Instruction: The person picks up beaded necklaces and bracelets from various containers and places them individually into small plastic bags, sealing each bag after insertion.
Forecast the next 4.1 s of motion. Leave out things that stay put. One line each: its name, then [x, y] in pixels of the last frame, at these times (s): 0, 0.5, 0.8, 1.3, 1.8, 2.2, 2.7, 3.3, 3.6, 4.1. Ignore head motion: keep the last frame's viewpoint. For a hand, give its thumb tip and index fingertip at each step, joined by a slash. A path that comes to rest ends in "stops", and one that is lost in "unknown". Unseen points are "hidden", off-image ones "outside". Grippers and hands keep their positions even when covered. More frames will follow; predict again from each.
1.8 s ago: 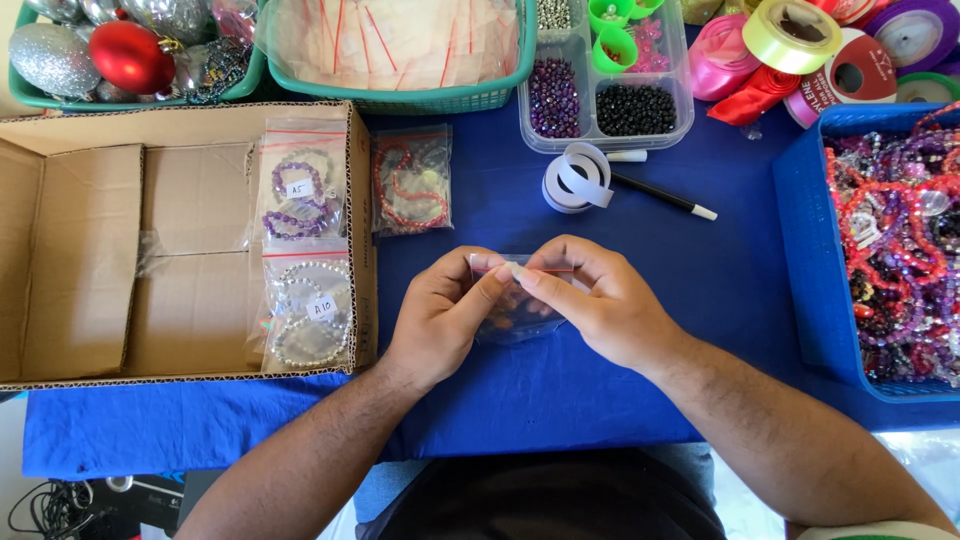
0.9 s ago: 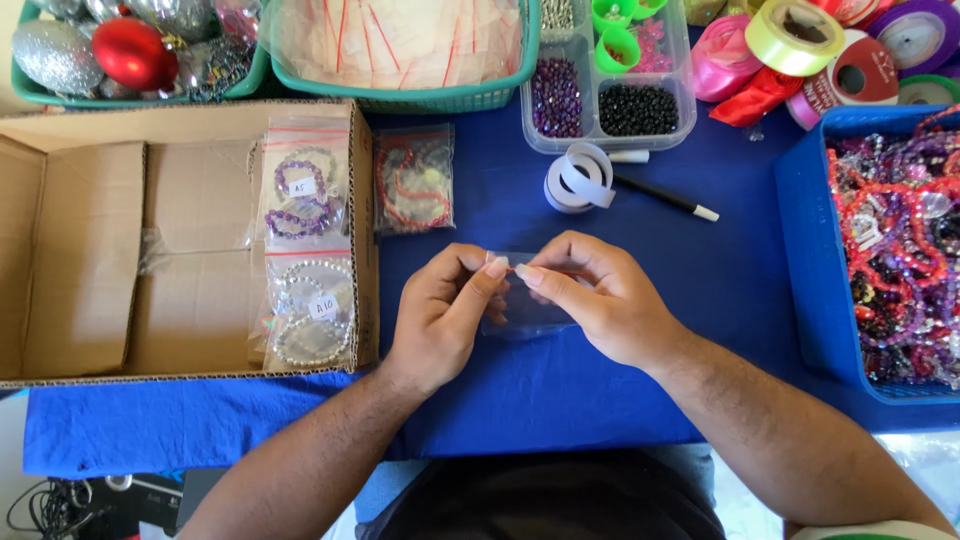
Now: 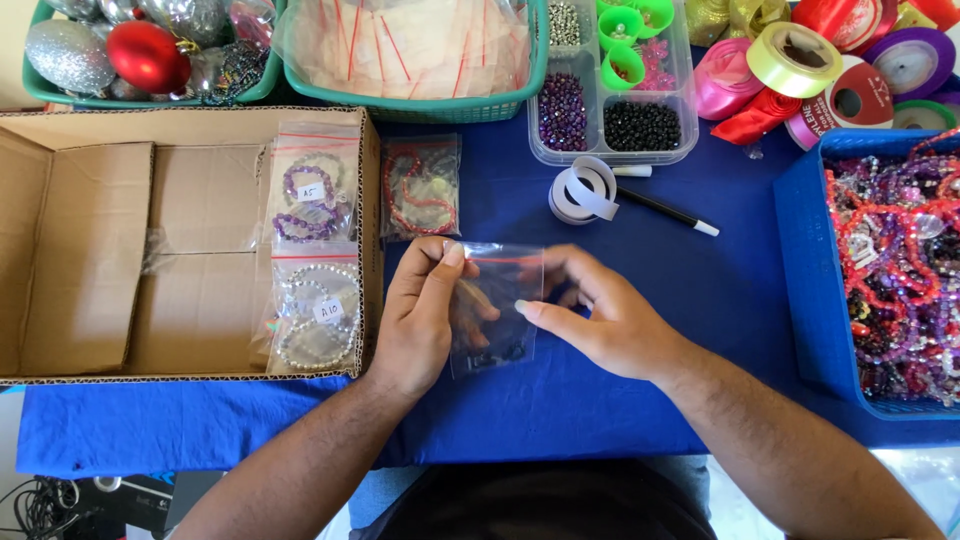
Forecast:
small zip bag with black bead bracelet: [497, 307] [520, 235] [420, 161] [402, 188] [457, 176] stops
long red and purple bead necklace: hidden hidden hidden hidden hidden hidden [891, 246] outside [867, 183] [886, 174]
left hand: [453, 257]/[462, 261] [490, 297]/[502, 272] [510, 344]/[532, 346] [511, 345]/[532, 334] [542, 344]/[562, 326] [593, 336]/[598, 311] [603, 325]/[603, 306] [687, 316]/[667, 247] [885, 229]/[814, 105] [819, 137]/[821, 145]
right hand: [530, 313]/[524, 276] [558, 211]/[592, 163] [439, 177]/[432, 162] [410, 217]/[410, 180] [575, 294]/[569, 242] [923, 281]/[897, 238] [891, 254]/[902, 234] outside [910, 204]/[944, 164] [826, 279]/[847, 217]

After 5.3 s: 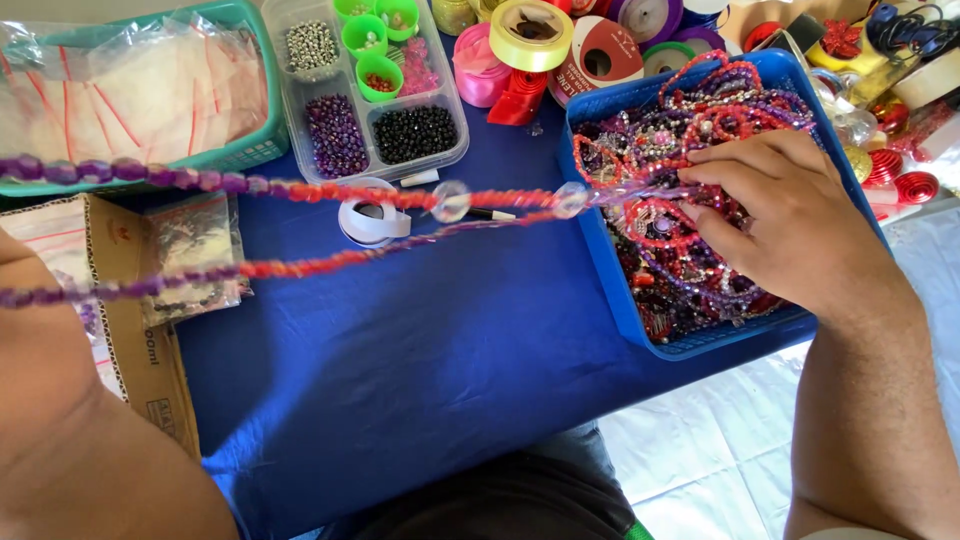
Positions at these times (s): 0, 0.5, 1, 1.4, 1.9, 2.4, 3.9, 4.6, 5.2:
long red and purple bead necklace: [390, 218] [485, 159] [501, 188] [572, 204] [568, 204] [572, 249] [385, 340] [391, 344] [386, 333]
left hand: [342, 169]/[290, 105] [628, 243]/[567, 109] [605, 241]/[603, 152] [589, 237]/[583, 203] [577, 221]/[582, 207] [561, 274]/[580, 264] [406, 443]/[393, 402] [335, 408]/[315, 393] [366, 405]/[348, 381]
right hand: [686, 217]/[689, 177] [662, 217]/[666, 186] [689, 216]/[688, 166] [711, 188]/[717, 169] [755, 182]/[759, 169] [639, 293]/[671, 179] [428, 279]/[431, 261] [460, 278]/[475, 266] [432, 407]/[443, 370]

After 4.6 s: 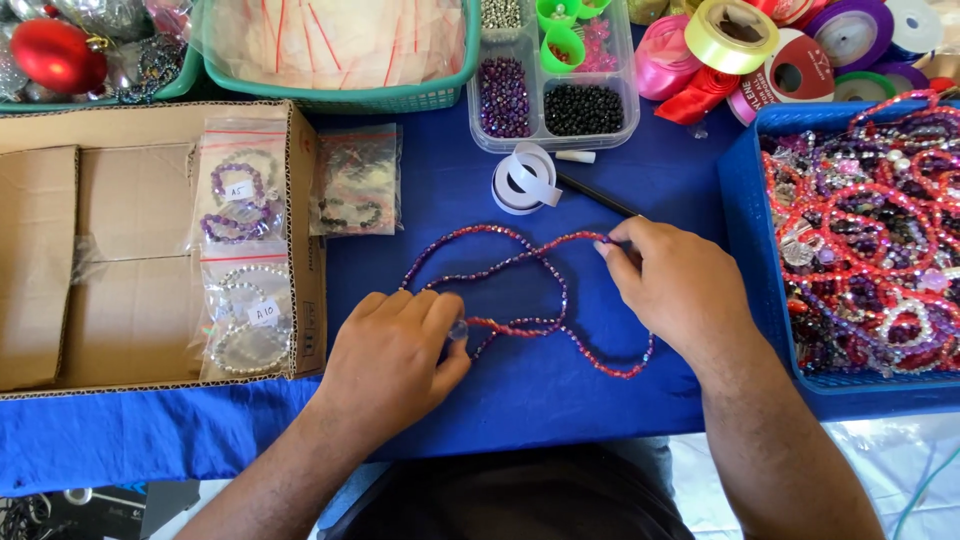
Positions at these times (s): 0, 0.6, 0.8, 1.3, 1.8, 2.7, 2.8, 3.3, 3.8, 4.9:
long red and purple bead necklace: [525, 297] [529, 285] [527, 285] [550, 292] [556, 286] [543, 304] [542, 305] [523, 314] [531, 315] [530, 322]
left hand: [462, 342]/[450, 323] [493, 347]/[481, 321] [485, 333]/[474, 320] [462, 363]/[463, 351] [477, 291]/[475, 253] [485, 276]/[502, 257] [485, 278]/[502, 257] [492, 292]/[495, 250] [506, 284]/[503, 243] [495, 294]/[488, 270]
right hand: [606, 251]/[619, 244] [558, 368]/[577, 336] [583, 364]/[575, 345] [642, 358]/[637, 343] [637, 329]/[657, 326] [600, 336]/[584, 303] [585, 341]/[571, 312] [532, 307]/[529, 281] [568, 307]/[561, 285] [578, 252]/[592, 246]

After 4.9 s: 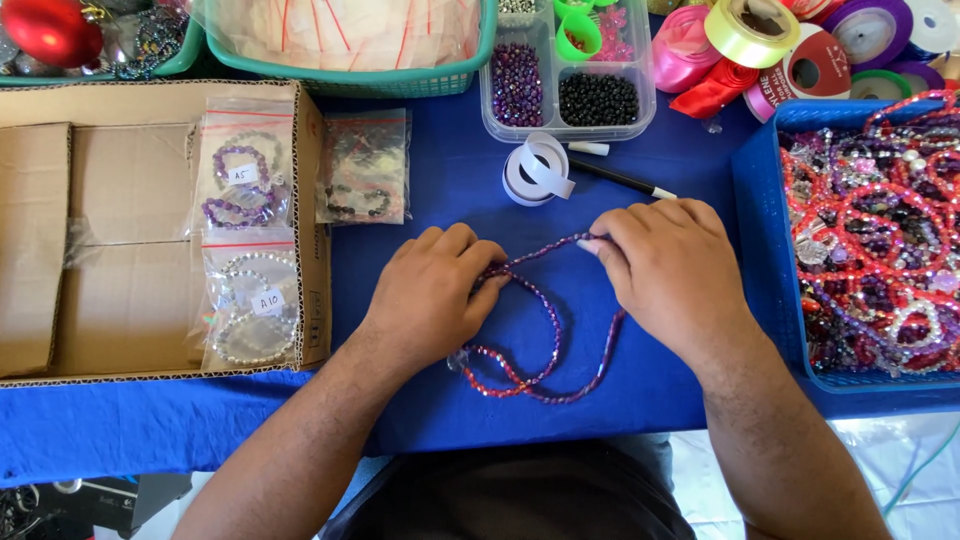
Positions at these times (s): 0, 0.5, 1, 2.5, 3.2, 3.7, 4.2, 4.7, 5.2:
long red and purple bead necklace: [540, 315] [555, 318] [579, 314] [546, 285] [524, 303] [532, 304] [527, 306] [541, 301] [543, 298]
left hand: [504, 285]/[497, 261] [498, 275]/[480, 254] [506, 326]/[542, 269] [510, 310]/[511, 277] [477, 295]/[439, 306] [498, 300]/[491, 280] [475, 301]/[499, 251] [504, 315]/[485, 295] [516, 330]/[500, 305]
right hand: [591, 244]/[606, 238] [607, 251]/[629, 194] [609, 403]/[601, 378] [618, 266]/[611, 248] [551, 326]/[572, 330] [569, 320]/[588, 298] [580, 299]/[582, 272] [601, 273]/[598, 240] [596, 261]/[587, 236]

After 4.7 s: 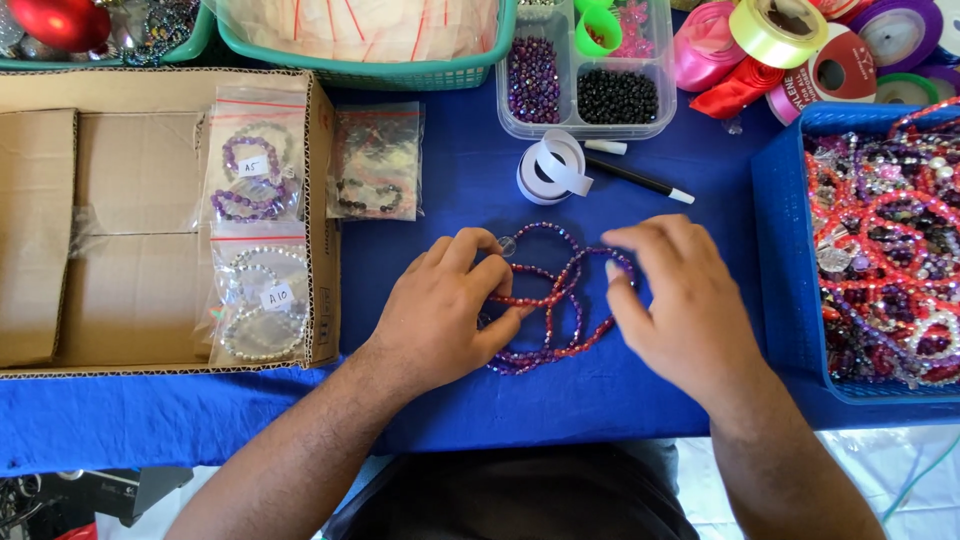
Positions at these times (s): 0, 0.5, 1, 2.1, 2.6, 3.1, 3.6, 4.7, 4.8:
long red and purple bead necklace: [552, 300] [554, 297] [549, 295] [539, 306] [539, 306] [539, 306] [539, 306] [526, 310] [527, 307]
small clear zip bag with red strip: hidden hidden hidden hidden outside [494, 265] [496, 308] [459, 247] [466, 253]
left hand: [515, 313]/[496, 292] [527, 329]/[511, 303] [532, 330]/[527, 269] [492, 262]/[473, 241] [455, 250]/[444, 220] [470, 239]/[472, 237] [498, 272]/[501, 244] [482, 260]/[444, 204] [485, 265]/[447, 199]
right hand: [615, 272]/[613, 239] [609, 260]/[602, 235] [609, 274]/[611, 218] [402, 28]/[381, 1] [403, 21]/[407, 31] [529, 254]/[507, 240] [518, 264]/[538, 273] [538, 378]/[518, 250] [542, 364]/[537, 262]

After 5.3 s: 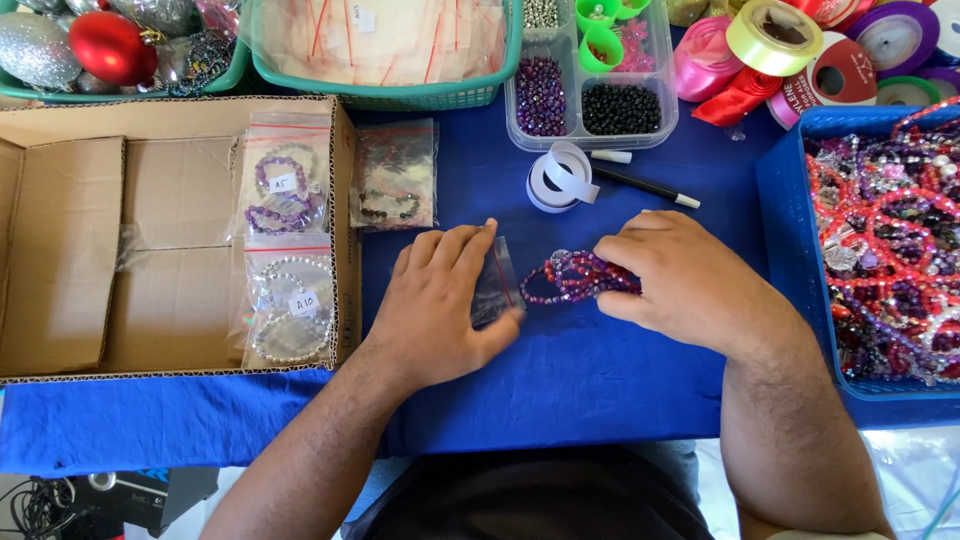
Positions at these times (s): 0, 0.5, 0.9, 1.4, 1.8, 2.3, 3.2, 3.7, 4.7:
long red and purple bead necklace: [585, 276] [578, 274] [580, 270] [564, 283] [556, 283] [543, 294] [556, 295] [541, 292] [520, 294]
small clear zip bag with red strip: [489, 285] [490, 291] [493, 289] [504, 302] [506, 302] [510, 299] [503, 298] [502, 297] [512, 293]
left hand: [513, 313]/[487, 218] [518, 324]/[498, 234] [526, 328]/[497, 235] [541, 339]/[516, 241] [544, 339]/[522, 250] [535, 333]/[526, 243] [526, 351]/[512, 231] [522, 328]/[513, 255] [529, 322]/[518, 255]
right hand: [603, 310]/[604, 266] [595, 296]/[589, 262] [605, 289]/[598, 249] [585, 296]/[575, 264] [580, 294]/[557, 251] [552, 318]/[540, 264] [574, 337]/[555, 259] [537, 309]/[539, 276] [544, 304]/[533, 286]

